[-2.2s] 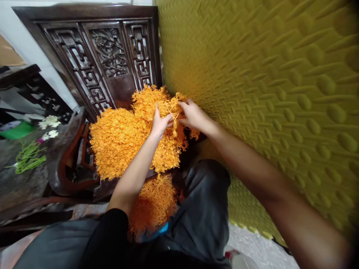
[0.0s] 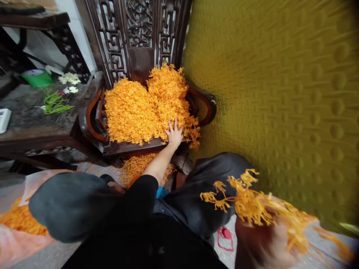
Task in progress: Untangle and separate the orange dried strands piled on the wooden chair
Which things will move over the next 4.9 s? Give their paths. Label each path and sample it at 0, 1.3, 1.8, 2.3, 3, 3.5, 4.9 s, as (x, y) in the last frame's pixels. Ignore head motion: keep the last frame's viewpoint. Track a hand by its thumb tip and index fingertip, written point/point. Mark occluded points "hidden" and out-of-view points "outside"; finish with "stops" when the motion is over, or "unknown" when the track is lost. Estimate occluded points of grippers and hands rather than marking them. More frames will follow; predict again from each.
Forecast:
orange branched strand bunch: hidden hidden hidden hidden (181, 142) (145, 122) (148, 111)
left hand: (183, 135)/(183, 126) (150, 130)/(148, 118) (145, 125)/(146, 113) (145, 123)/(145, 113) (144, 118)/(146, 112) (137, 120)/(137, 106) (144, 111)/(143, 98)

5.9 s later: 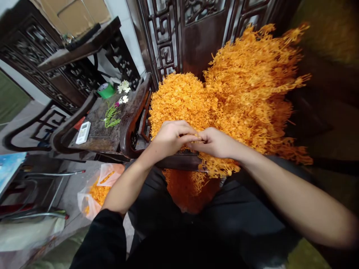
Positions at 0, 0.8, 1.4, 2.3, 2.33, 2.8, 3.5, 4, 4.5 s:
orange branched strand bunch: (210, 158) (242, 147) (235, 156) (216, 141) (214, 140) (212, 142) (206, 140) (205, 138) (206, 134)
left hand: (200, 138)/(201, 141) (187, 106)/(187, 99) (179, 100)/(181, 102) (216, 125)/(214, 112) (215, 125)/(213, 112) (187, 115)/(187, 119) (191, 108)/(193, 110) (204, 122)/(206, 118) (204, 112)/(196, 115)
right hand: (187, 147)/(205, 150) (223, 128)/(240, 134) (211, 146)/(232, 146) (212, 113)/(212, 114) (210, 116)/(210, 115) (204, 122)/(214, 127) (205, 114)/(208, 114) (202, 124)/(203, 117) (210, 109)/(206, 115)

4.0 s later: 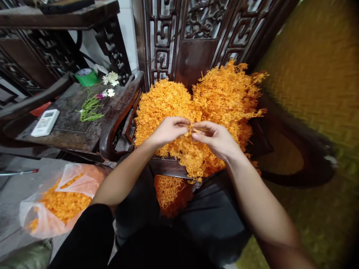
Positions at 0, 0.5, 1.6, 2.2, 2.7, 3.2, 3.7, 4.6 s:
orange branched strand bunch: (192, 148) (195, 145) (183, 142) (180, 146) (177, 144) (168, 135) (194, 141) (193, 140)
left hand: (193, 133)/(194, 129) (196, 124)/(188, 125) (182, 109)/(177, 113) (189, 127)/(185, 129) (194, 132)/(188, 133) (170, 107)/(168, 109) (188, 114)/(188, 101) (186, 131)/(185, 133)
right hand: (192, 134)/(193, 127) (201, 122)/(196, 126) (210, 151)/(198, 151) (162, 86)/(168, 77) (152, 114)/(159, 105) (157, 90)/(162, 87) (189, 125)/(183, 125) (205, 121)/(199, 119)

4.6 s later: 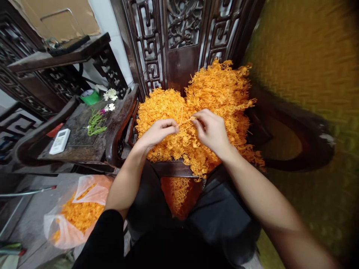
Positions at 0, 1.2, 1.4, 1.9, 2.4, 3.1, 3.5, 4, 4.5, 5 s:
orange branched strand bunch: (186, 138) (174, 131) (175, 131) (177, 129) (177, 126) (168, 123) (157, 119) (170, 125) (156, 123) (173, 129)
left hand: (178, 131)/(178, 133) (171, 108)/(169, 114) (174, 109)/(172, 113) (177, 113)/(174, 117) (181, 114)/(178, 117) (166, 107)/(163, 112) (150, 102)/(148, 112) (162, 106)/(159, 113) (152, 103)/(150, 111) (179, 112)/(174, 117)
right hand: (194, 120)/(190, 119) (189, 124)/(198, 97) (179, 132)/(183, 114) (181, 126)/(174, 120) (185, 123)/(179, 119) (183, 122)/(181, 116) (210, 107)/(209, 113) (176, 127)/(183, 136) (176, 135)/(169, 134) (177, 119)/(170, 131)

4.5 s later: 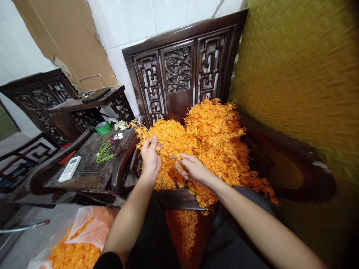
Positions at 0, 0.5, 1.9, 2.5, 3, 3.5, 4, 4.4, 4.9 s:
orange branched strand bunch: (160, 152) (175, 157) (143, 146) (155, 148) (173, 162) (162, 168) (168, 165) (164, 167) (167, 165)
left hand: (156, 135)/(155, 141) (179, 143)/(176, 146) (136, 132)/(139, 137) (144, 144)/(146, 126) (174, 155)/(173, 159) (164, 153)/(155, 159) (170, 154)/(159, 160) (166, 152)/(155, 160) (168, 150)/(157, 159)
right hand: (178, 162)/(172, 161) (178, 148)/(172, 158) unknown

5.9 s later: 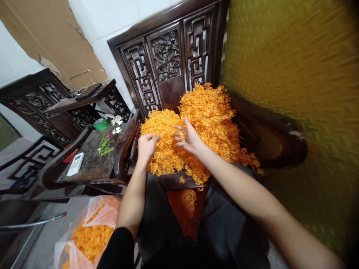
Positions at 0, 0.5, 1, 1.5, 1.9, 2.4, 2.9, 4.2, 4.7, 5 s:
orange branched strand bunch: (160, 147) (154, 149) (153, 146) (160, 147) (156, 152) (168, 156) (156, 145) (168, 154) (165, 152) (158, 148)
left hand: (159, 135)/(153, 144) (147, 133)/(149, 139) (144, 132)/(143, 139) (158, 136)/(153, 144) (163, 138)/(154, 146) (175, 149)/(171, 153) (155, 127)/(153, 138) (178, 154)/(170, 132) (172, 147)/(164, 129) (161, 139)/(153, 129)
right hand: (183, 116)/(175, 127) (159, 141)/(169, 149) (171, 141)/(169, 142) (171, 140)/(165, 134) (216, 109)/(205, 114) (169, 136)/(174, 138) (163, 143)/(162, 141) (165, 149)/(165, 149) (167, 142)/(171, 146) (168, 144)/(170, 147)

